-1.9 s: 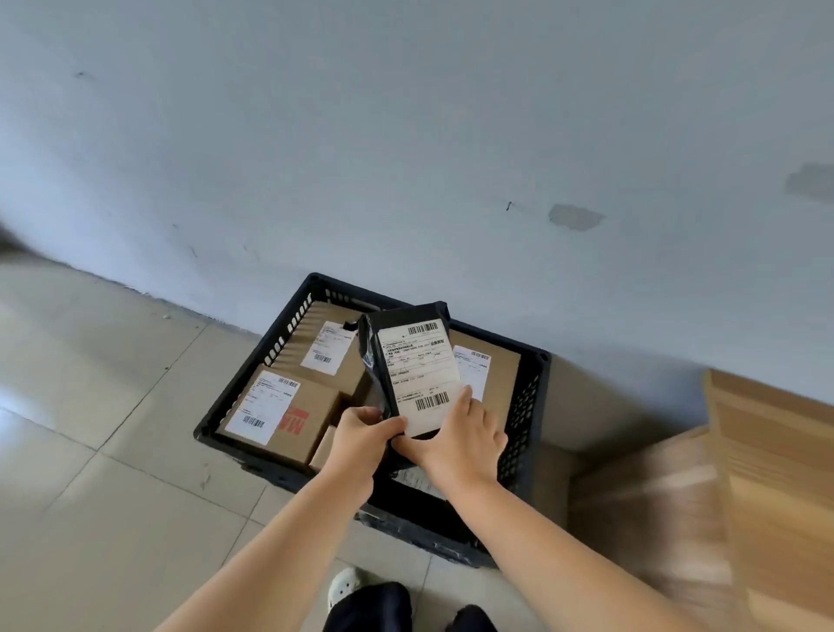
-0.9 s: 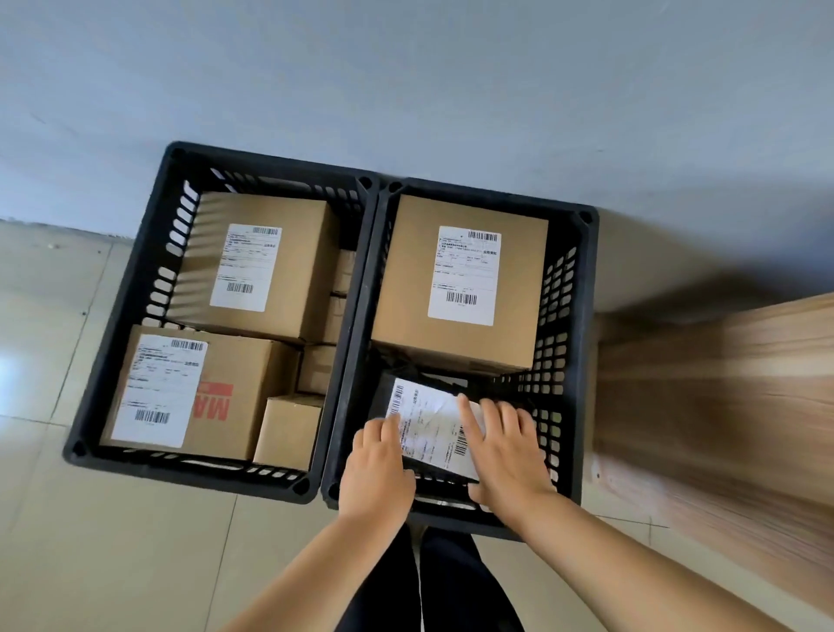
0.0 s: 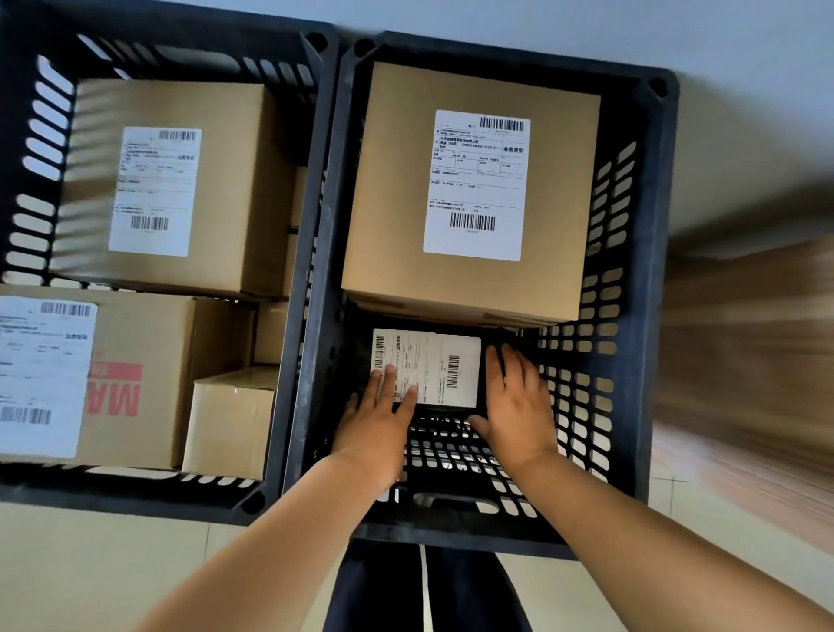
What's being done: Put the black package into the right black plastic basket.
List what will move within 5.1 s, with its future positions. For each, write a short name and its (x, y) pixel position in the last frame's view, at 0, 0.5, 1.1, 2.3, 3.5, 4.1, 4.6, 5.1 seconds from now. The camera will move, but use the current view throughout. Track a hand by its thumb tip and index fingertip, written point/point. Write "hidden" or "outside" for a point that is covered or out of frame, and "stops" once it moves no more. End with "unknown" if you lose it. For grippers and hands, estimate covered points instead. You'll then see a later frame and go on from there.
small black package with white label: (426, 370) (431, 364) (453, 408) hidden hidden hidden hidden hidden
left hand: (383, 442)/(410, 371) (375, 425)/(414, 368) (376, 400)/(406, 346) unknown
right hand: (472, 435)/(498, 358) (498, 406)/(510, 354) (570, 407)/(546, 386) unknown

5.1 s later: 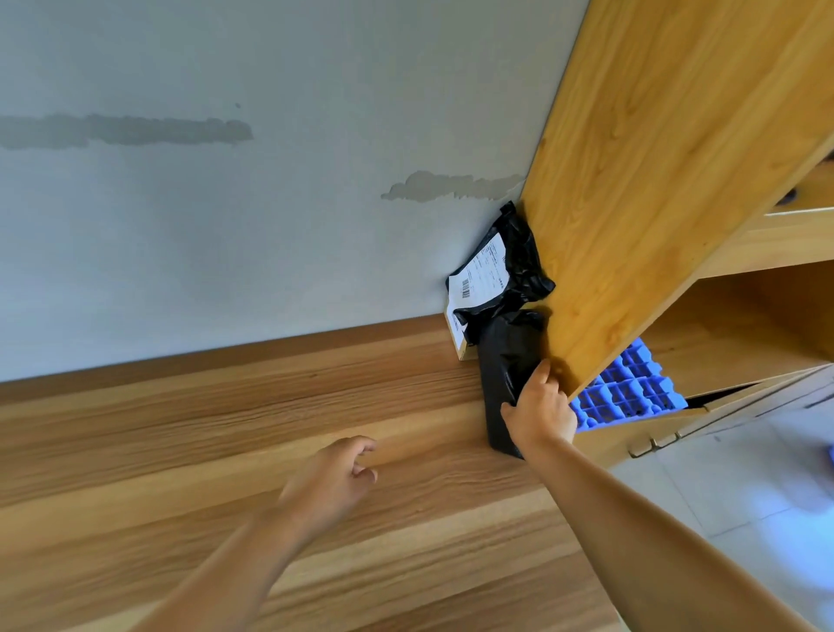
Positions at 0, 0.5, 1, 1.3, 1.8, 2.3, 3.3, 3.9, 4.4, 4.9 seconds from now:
thick black package with white label: (512, 379) (461, 390) (268, 298) (133, 181) (78, 135) (72, 165) (64, 159) outside outside outside
left hand: (375, 467)/(379, 441) (339, 448)/(349, 412) (135, 334)/(137, 286) outside outside outside outside outside outside unknown
right hand: (505, 403)/(553, 362) (453, 411)/(494, 377) (246, 346)/(295, 282) (85, 245)/(100, 172) (39, 208)/(2, 158) (57, 94)/(2, 109) outside/(40, 141) outside outside unknown

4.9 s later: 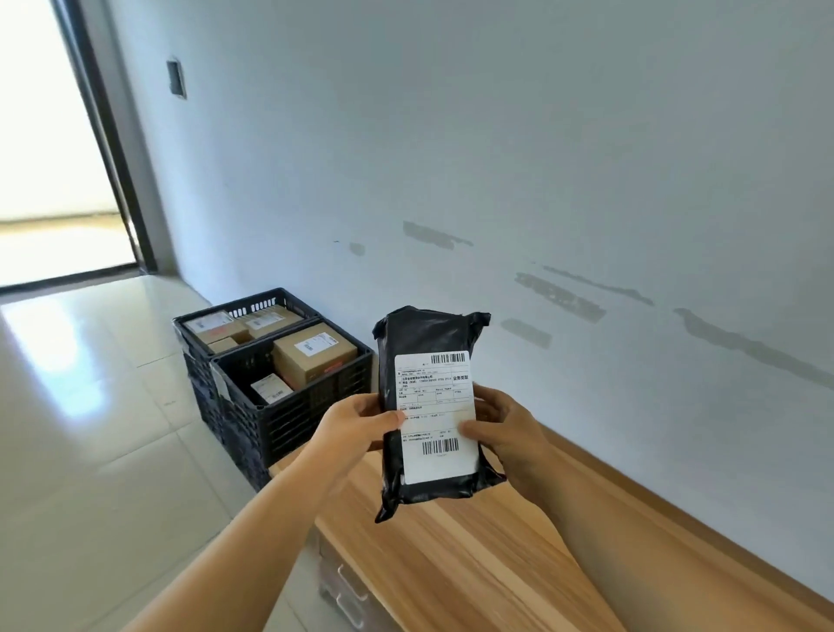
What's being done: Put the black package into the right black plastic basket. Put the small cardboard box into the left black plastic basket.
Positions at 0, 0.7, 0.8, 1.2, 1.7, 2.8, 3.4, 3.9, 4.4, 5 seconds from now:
thick black package with white label: (433, 408) (86, 329) (81, 324) (99, 292) (169, 253) (250, 348) (261, 377) stops
left hand: (395, 414)/(395, 401) (44, 341)/(44, 332) (38, 334)/(37, 327) (73, 293)/(68, 288) (154, 255)/(149, 254) (229, 331)/(247, 329) (242, 367)/(263, 359) (243, 363)/(261, 361) (240, 328)/(254, 330) (259, 339)/(274, 344)
right hand: (452, 431)/(453, 390) (98, 353)/(115, 317) (80, 349)/(106, 312) (92, 312)/(127, 287) (143, 271)/(195, 260) (248, 358)/(272, 339) (246, 397)/(273, 378) (256, 389)/(269, 380) (260, 343)/(269, 341) (256, 358)/(267, 361)

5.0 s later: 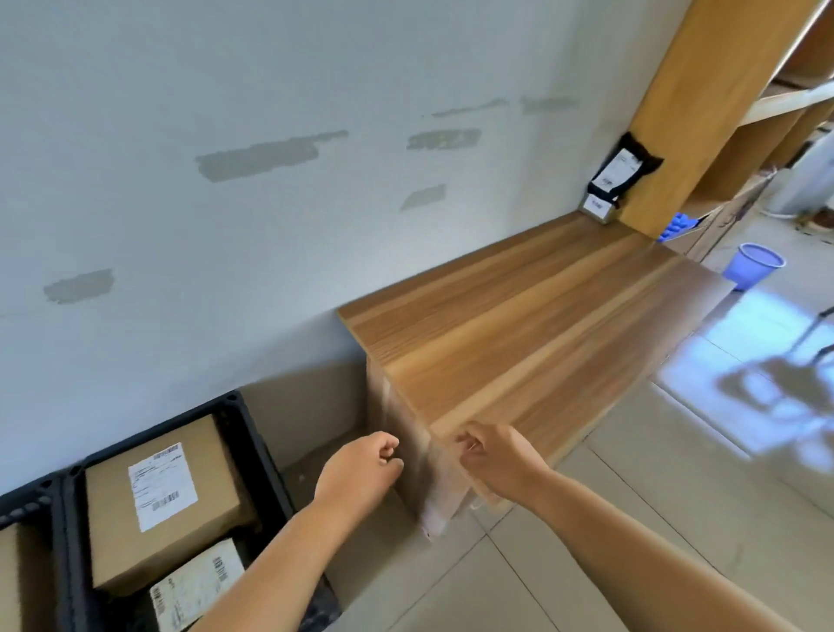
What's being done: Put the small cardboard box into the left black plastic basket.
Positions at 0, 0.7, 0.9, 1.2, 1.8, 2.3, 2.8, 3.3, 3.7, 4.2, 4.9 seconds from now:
wide crinkled black package with white label: (622, 169) (622, 169) (622, 169) (622, 169) (622, 169) (622, 169) (623, 175) (638, 174) (642, 154) (636, 121) (632, 120)
left hand: (406, 455)/(408, 435) (675, 360)/(667, 353) (675, 318)/(670, 314) (656, 248)/(657, 246) (631, 197)/(627, 196) (642, 178)/(635, 177) (636, 189)/(627, 186) (646, 175)/(640, 173) (657, 149)/(646, 141) (668, 131)/(652, 121) (668, 137)/(663, 130)
right hand: (476, 449)/(461, 442) (757, 368)/(740, 363) (756, 334)/(737, 326) (725, 259)/(711, 256) (678, 204)/(669, 202) (672, 163)/(670, 150) (654, 161)/(653, 156) (671, 142)/(670, 142) (686, 109)/(694, 102) (706, 63)/(721, 55) (685, 56)/(696, 55)

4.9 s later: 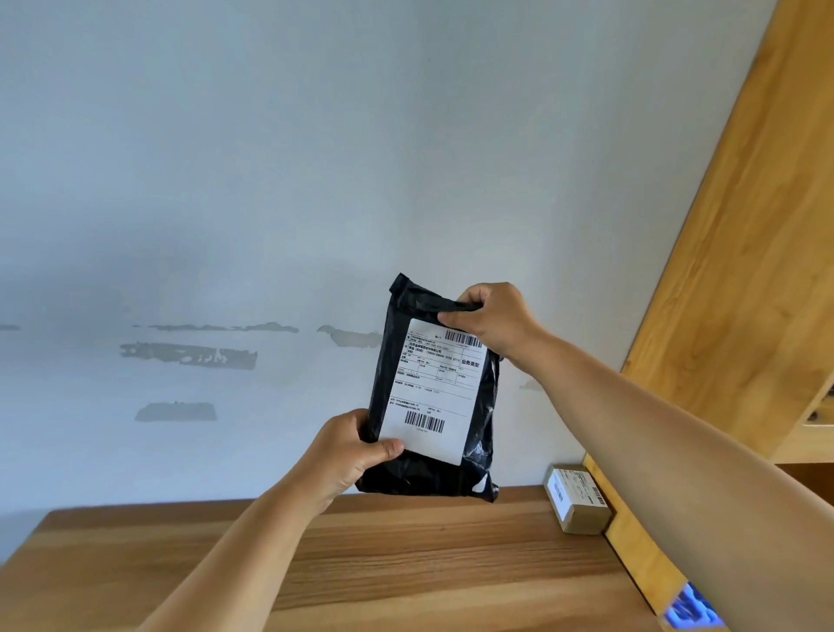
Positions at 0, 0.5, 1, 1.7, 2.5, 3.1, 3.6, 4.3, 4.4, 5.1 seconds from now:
wide crinkled black package with white label: (433, 391) (326, 385) (171, 472) outside hidden outside outside outside outside outside
left hand: (401, 448)/(399, 431) (288, 447)/(283, 437) (109, 584)/(97, 571) unknown
right hand: (437, 319)/(454, 322) (354, 404)/(384, 375) (195, 514)/(202, 497) unknown

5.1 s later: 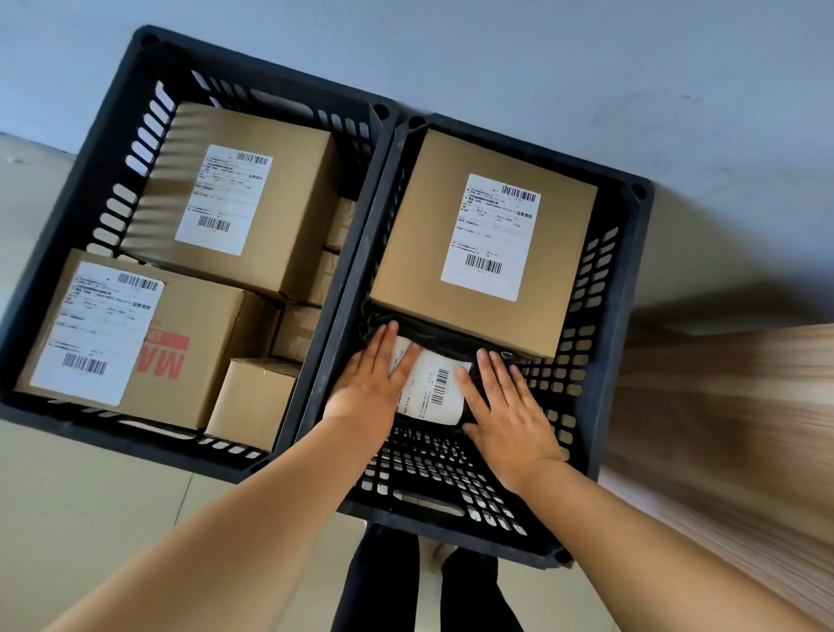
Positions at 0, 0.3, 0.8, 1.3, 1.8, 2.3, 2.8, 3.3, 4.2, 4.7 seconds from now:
left hand: (375, 393)/(410, 329) (379, 393)/(410, 323) (416, 392)/(454, 339) (391, 389)/(448, 340) (398, 406)/(445, 344) (500, 467)/(551, 367) outside unknown
right hand: (465, 425)/(466, 362) (465, 425)/(466, 356) (458, 432)/(465, 360) (466, 428)/(481, 360) (491, 421)/(494, 355) (774, 564)/outside unknown

